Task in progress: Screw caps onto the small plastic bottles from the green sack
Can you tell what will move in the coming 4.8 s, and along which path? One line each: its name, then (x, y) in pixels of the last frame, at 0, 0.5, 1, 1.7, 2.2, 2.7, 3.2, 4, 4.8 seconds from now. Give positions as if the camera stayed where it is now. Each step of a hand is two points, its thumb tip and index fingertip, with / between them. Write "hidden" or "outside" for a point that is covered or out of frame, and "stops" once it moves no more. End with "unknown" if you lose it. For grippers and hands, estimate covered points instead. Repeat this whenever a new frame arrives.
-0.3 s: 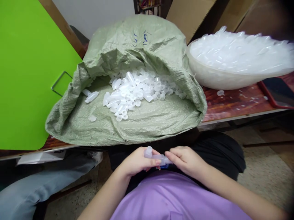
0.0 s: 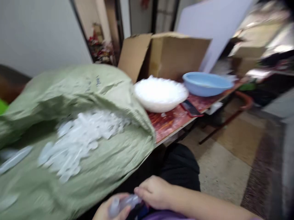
small translucent plastic bottle: (130, 201) (128, 194) (127, 188) hidden hidden hidden hidden hidden hidden
small translucent plastic bottle: (114, 208) (115, 203) (116, 199) (117, 207) (120, 194) (114, 208) (121, 219) (128, 214) outside
small translucent cap: hidden hidden hidden (121, 134) (119, 147) (114, 190) (128, 211) (135, 205) hidden

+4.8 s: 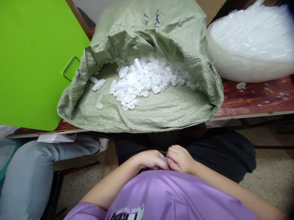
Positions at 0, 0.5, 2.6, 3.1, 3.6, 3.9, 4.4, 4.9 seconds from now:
small translucent plastic bottle: (165, 159) (165, 148) hidden hidden hidden hidden hidden hidden
left hand: (167, 171)/(161, 168) (174, 155)/(168, 153) unknown
right hand: (165, 158)/(169, 161) (167, 138)/(167, 147) unknown

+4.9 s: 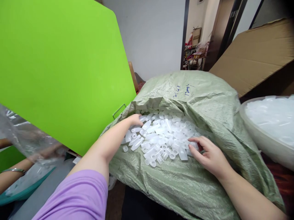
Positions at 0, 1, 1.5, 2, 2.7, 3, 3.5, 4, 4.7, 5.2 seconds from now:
handful of small plastic bottles: hidden (137, 144) (160, 216) outside outside outside outside outside outside outside
small translucent cap: (194, 145) (193, 142) outside outside outside outside outside hidden hidden hidden
small translucent cap: hidden hidden hidden hidden hidden hidden hidden hidden (196, 191) outside
left hand: (142, 126)/(142, 117) (149, 147)/(149, 133) outside/(168, 217) outside outside outside outside (179, 217)/outside (174, 216)/outside outside
right hand: (190, 146)/(188, 143) (189, 145)/(186, 137) outside outside outside outside outside (194, 192)/(192, 188) (191, 196)/(187, 182) outside

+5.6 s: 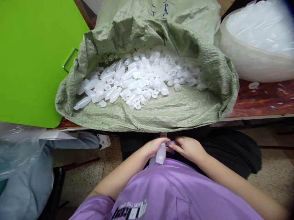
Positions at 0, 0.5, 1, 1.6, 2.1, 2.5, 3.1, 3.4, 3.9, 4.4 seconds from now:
handful of small plastic bottles: (160, 153) (162, 154) (165, 152) (164, 150) (165, 150) (159, 151) (167, 155) (169, 156) (176, 159) (176, 155)
small translucent cap: (178, 87) (178, 87) (178, 87) (178, 87) (178, 87) (177, 90) (178, 157) (180, 157) (186, 160) (181, 147)
left hand: (168, 141)/(173, 147) (171, 147)/(174, 149) (170, 155)/(175, 152) (171, 155)/(176, 154) (175, 163)/(174, 157) (172, 161)/(172, 161) (177, 169)/(176, 164) (179, 167)/(176, 163) (185, 171)/(179, 164) (180, 158)/(173, 148)
right hand: (170, 145)/(174, 146) (174, 149)/(169, 145) (173, 147)/(172, 147) (171, 141)/(174, 150) (191, 102)/(190, 103) (176, 91)/(176, 84) (180, 160)/(173, 156) (181, 159)/(175, 156) (183, 153)/(181, 158) (183, 149)/(179, 148)

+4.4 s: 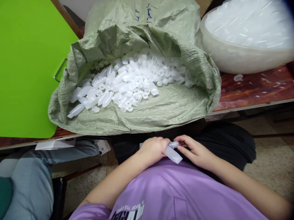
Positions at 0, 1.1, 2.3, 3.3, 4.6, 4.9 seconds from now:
handful of small plastic bottles: (172, 153) (168, 136) (160, 155) (165, 155) (163, 154) (162, 154)
small translucent cap: hidden hidden (166, 113) (168, 138) (169, 135) (168, 135)
left hand: (175, 155)/(169, 147) (169, 135)/(167, 127) (160, 131)/(176, 134) (161, 129)/(173, 142) (164, 127)/(171, 139) (163, 127)/(170, 140)
right hand: (177, 146)/(174, 146) (178, 136)/(180, 140) (165, 119)/(160, 104) (171, 142)/(166, 136) (170, 135)/(169, 138) (169, 136)/(168, 138)

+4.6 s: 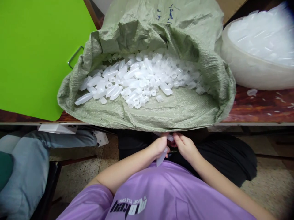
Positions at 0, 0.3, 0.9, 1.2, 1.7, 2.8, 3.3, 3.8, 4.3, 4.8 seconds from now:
handful of small plastic bottles: (162, 155) (161, 155) (160, 156) (159, 155) (161, 159) (164, 150) (166, 157) (170, 150) (166, 138) (167, 134)
small translucent cap: (159, 98) (159, 98) (159, 98) (159, 98) (159, 98) (171, 148) (171, 157) (175, 149) hidden hidden
left hand: (168, 129)/(172, 142) (166, 129)/(171, 142) (167, 129)/(170, 144) (168, 130)/(169, 143) (177, 151)/(177, 146) (172, 159)/(170, 143) (162, 168)/(169, 165) (164, 161)/(173, 156) (169, 144)/(168, 137) (167, 139)/(168, 135)
right hand: (172, 138)/(170, 141) (171, 139)/(170, 140) (167, 138)/(168, 147) (167, 135)/(166, 146) (171, 109)/(170, 110) (171, 152)/(167, 145) (177, 162)/(172, 161) (174, 145)/(176, 152) (171, 139)/(170, 144) (172, 136)/(170, 135)

